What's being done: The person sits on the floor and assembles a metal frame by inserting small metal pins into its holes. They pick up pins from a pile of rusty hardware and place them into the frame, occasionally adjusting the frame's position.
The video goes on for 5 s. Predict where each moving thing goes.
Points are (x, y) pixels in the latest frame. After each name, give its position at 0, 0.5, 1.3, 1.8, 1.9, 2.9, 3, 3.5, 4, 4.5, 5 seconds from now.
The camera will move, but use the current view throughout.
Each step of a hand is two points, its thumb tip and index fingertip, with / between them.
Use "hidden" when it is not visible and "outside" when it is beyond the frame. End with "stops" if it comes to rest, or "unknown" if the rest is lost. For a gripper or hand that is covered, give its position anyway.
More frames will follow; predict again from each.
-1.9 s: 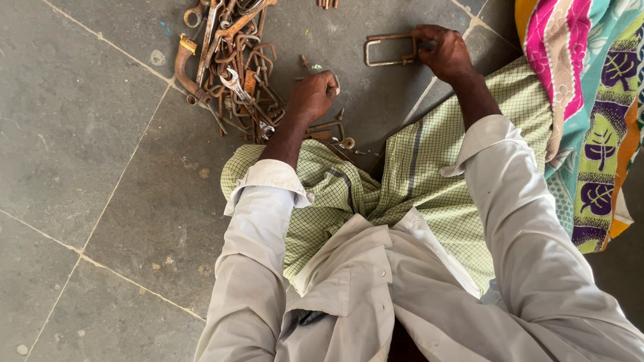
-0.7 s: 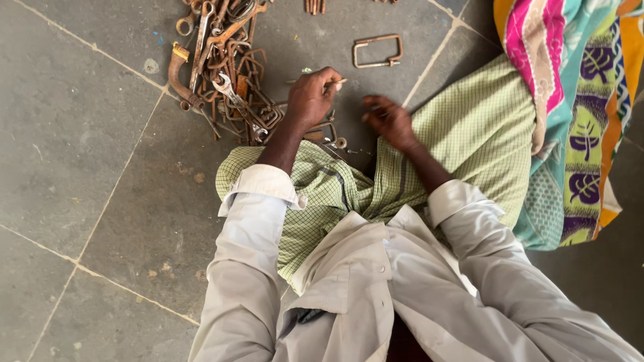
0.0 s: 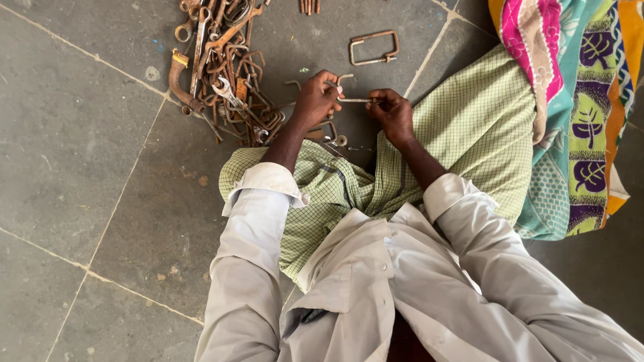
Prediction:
steel square U-bolt with nut: (352, 92) (352, 91) (354, 87) (353, 90) (356, 90) (348, 75) (351, 79) (383, 70) (379, 35) (377, 35) (381, 31)
left hand: (340, 88)/(338, 84) (340, 87)/(336, 88) (342, 82)/(339, 81) (352, 86)/(348, 88) (351, 84)/(347, 87) (324, 69)/(333, 82) (332, 76)/(334, 86) (332, 75)/(326, 58) (334, 76)/(329, 77) (333, 78)/(329, 79) (334, 83)/(328, 83)
right hand: (368, 105)/(371, 95) (376, 99)/(377, 92) (372, 99)/(377, 89) (359, 105)/(359, 96) (365, 99)/(364, 94) (371, 66)/(368, 64) (370, 76)/(365, 68) (383, 58)/(381, 56) (392, 28)/(392, 22) (395, 29)/(393, 23) (397, 30)/(395, 21)

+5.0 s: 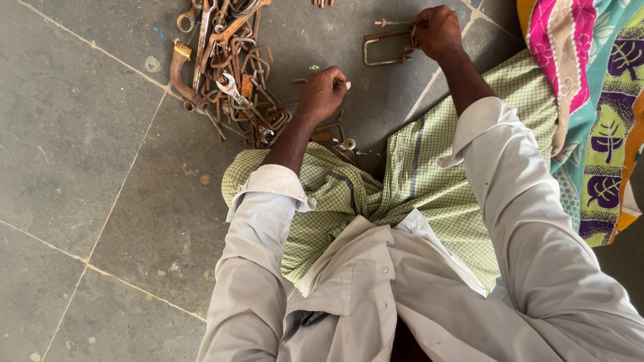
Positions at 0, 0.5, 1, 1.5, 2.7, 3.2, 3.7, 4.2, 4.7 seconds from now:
steel square U-bolt with nut: (399, 29) (394, 37) (395, 37) (392, 48) stops
pale square U-bolt: (329, 130) (329, 130) (329, 130) (329, 130) (375, 101) (372, 99) (381, 62) stops
left hand: (348, 85)/(343, 84) (348, 85)/(342, 85) (348, 86)/(341, 85) (315, 130)/(311, 120) (371, 123)/(373, 120) (367, 97)/(363, 99) (372, 61)/(369, 65) (371, 62)/(366, 57) (370, 61)/(361, 72)
right hand: (417, 29)/(416, 20) (410, 30)/(412, 25) (413, 29)/(416, 24) (372, 157)/(371, 150) (376, 119)/(372, 109) (378, 116)/(375, 106) (400, 72)/(396, 65) (408, 69)/(406, 63) (412, 83)/(416, 78)

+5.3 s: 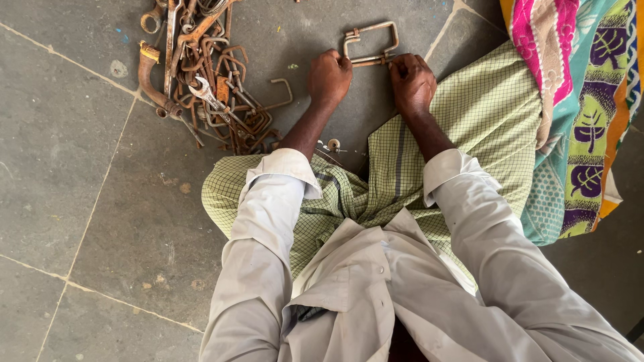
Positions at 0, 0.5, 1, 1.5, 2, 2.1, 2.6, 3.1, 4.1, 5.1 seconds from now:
pale square U-bolt: (363, 53) (363, 53) (361, 50) (358, 51) (353, 61) stops
left hand: (346, 58)/(342, 66) (347, 58)/(342, 66) (346, 56)/(340, 61) (338, 53)/(333, 55) (273, 169)/(263, 157) (270, 157)/(262, 159) (267, 146)/(260, 143) (256, 134)/(267, 111) (252, 150)/(243, 143) (253, 184)/(246, 174)
right hand: (393, 66)/(397, 62) (391, 66)/(395, 59) (390, 63)/(394, 52) (396, 68)/(399, 56) (328, 170)/(330, 157) (318, 163)/(316, 149) (317, 159)/(315, 147) (320, 155)/(318, 145) (321, 155)/(319, 144) (282, 121)/(285, 113)

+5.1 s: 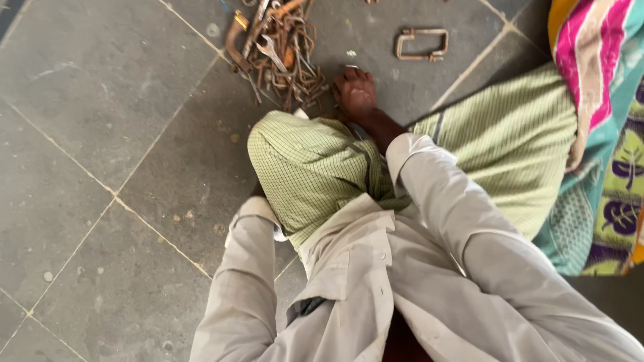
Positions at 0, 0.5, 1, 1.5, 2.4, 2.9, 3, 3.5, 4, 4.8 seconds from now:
gray square U-bolt: (350, 70) (385, 82) (418, 95) (427, 73) (421, 74) (430, 78) (436, 74) (435, 78) (448, 51) (442, 37)
left hand: (293, 150)/(289, 139) (283, 95)/(270, 77) (406, 95)/(397, 99) (410, 74)/(404, 80) (423, 68)/(414, 80) (406, 65)/(399, 70) (406, 75)/(398, 77) (413, 91)/(413, 91) (424, 60)/(423, 51) (422, 52)/(420, 43)
right hand: (335, 93)/(339, 86) (382, 84)/(382, 89) (438, 88)/(427, 86) (445, 82)/(446, 75) (414, 94)/(418, 88) (432, 84)/(431, 83) (446, 79)/(446, 75) (450, 80)/(448, 77) (464, 61)/(462, 57) (461, 40)/(461, 37)

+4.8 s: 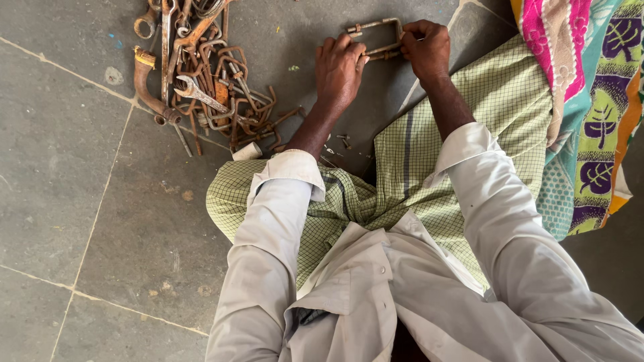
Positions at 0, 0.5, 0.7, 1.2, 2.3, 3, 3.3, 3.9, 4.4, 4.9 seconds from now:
gray square U-bolt: (384, 38) (382, 36) (383, 36) (383, 35) (379, 39) (367, 45) stops
rust-streaked square U-bolt: hidden hidden hidden hidden hidden hidden (288, 134) (280, 125) (308, 118) (345, 68)
left hand: (366, 59)/(362, 49) (364, 61)/(359, 48) (362, 65)/(359, 46) (362, 62)/(355, 45) (358, 59)/(359, 55) (344, 46)/(336, 39) (269, 104)/(268, 110) (280, 125)/(274, 130) (308, 127)/(294, 98) (329, 56)/(325, 56)
right hand: (406, 33)/(406, 28) (405, 31)/(405, 26) (403, 30)/(404, 27) (404, 28)/(406, 25) (404, 36)/(403, 34) (412, 56)/(407, 58) (344, 156)/(344, 140) (334, 156)/(334, 148) (334, 153)/(332, 142) (373, 94)/(371, 85)

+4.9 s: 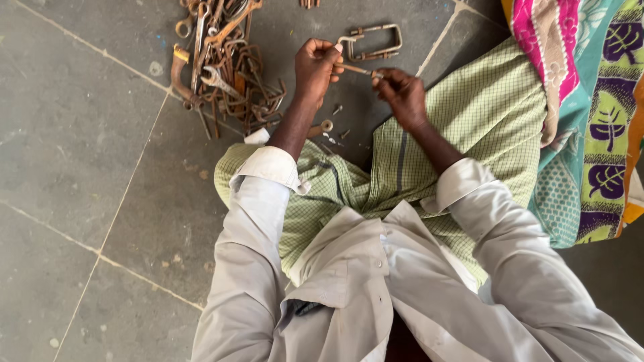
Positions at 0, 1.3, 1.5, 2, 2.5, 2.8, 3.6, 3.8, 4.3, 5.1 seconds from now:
rust-streaked square U-bolt: (353, 58) (358, 45) (358, 45) (354, 53) stops
dark rusty U-bolt: hidden hidden hidden hidden hidden (263, 105) (273, 81) (273, 79) (293, 71) (325, 129)
left hand: (338, 46)/(335, 46) (343, 44)/(341, 42) (342, 45)/(340, 42) (323, 29)/(320, 29) (267, 74)/(259, 76) (243, 97)/(244, 94) (270, 97)/(271, 88) (270, 96)/(270, 85) (287, 79)/(287, 77) (321, 122)/(324, 125)
right hand: (378, 81)/(376, 74) (385, 53)/(386, 40) (385, 54)/(387, 42) (394, 51)/(392, 35) (353, 130)/(349, 113) (321, 145)/(312, 128) (329, 140)/(328, 133) (330, 142)/(328, 134) (332, 141)/(329, 134) (335, 131)/(333, 126)

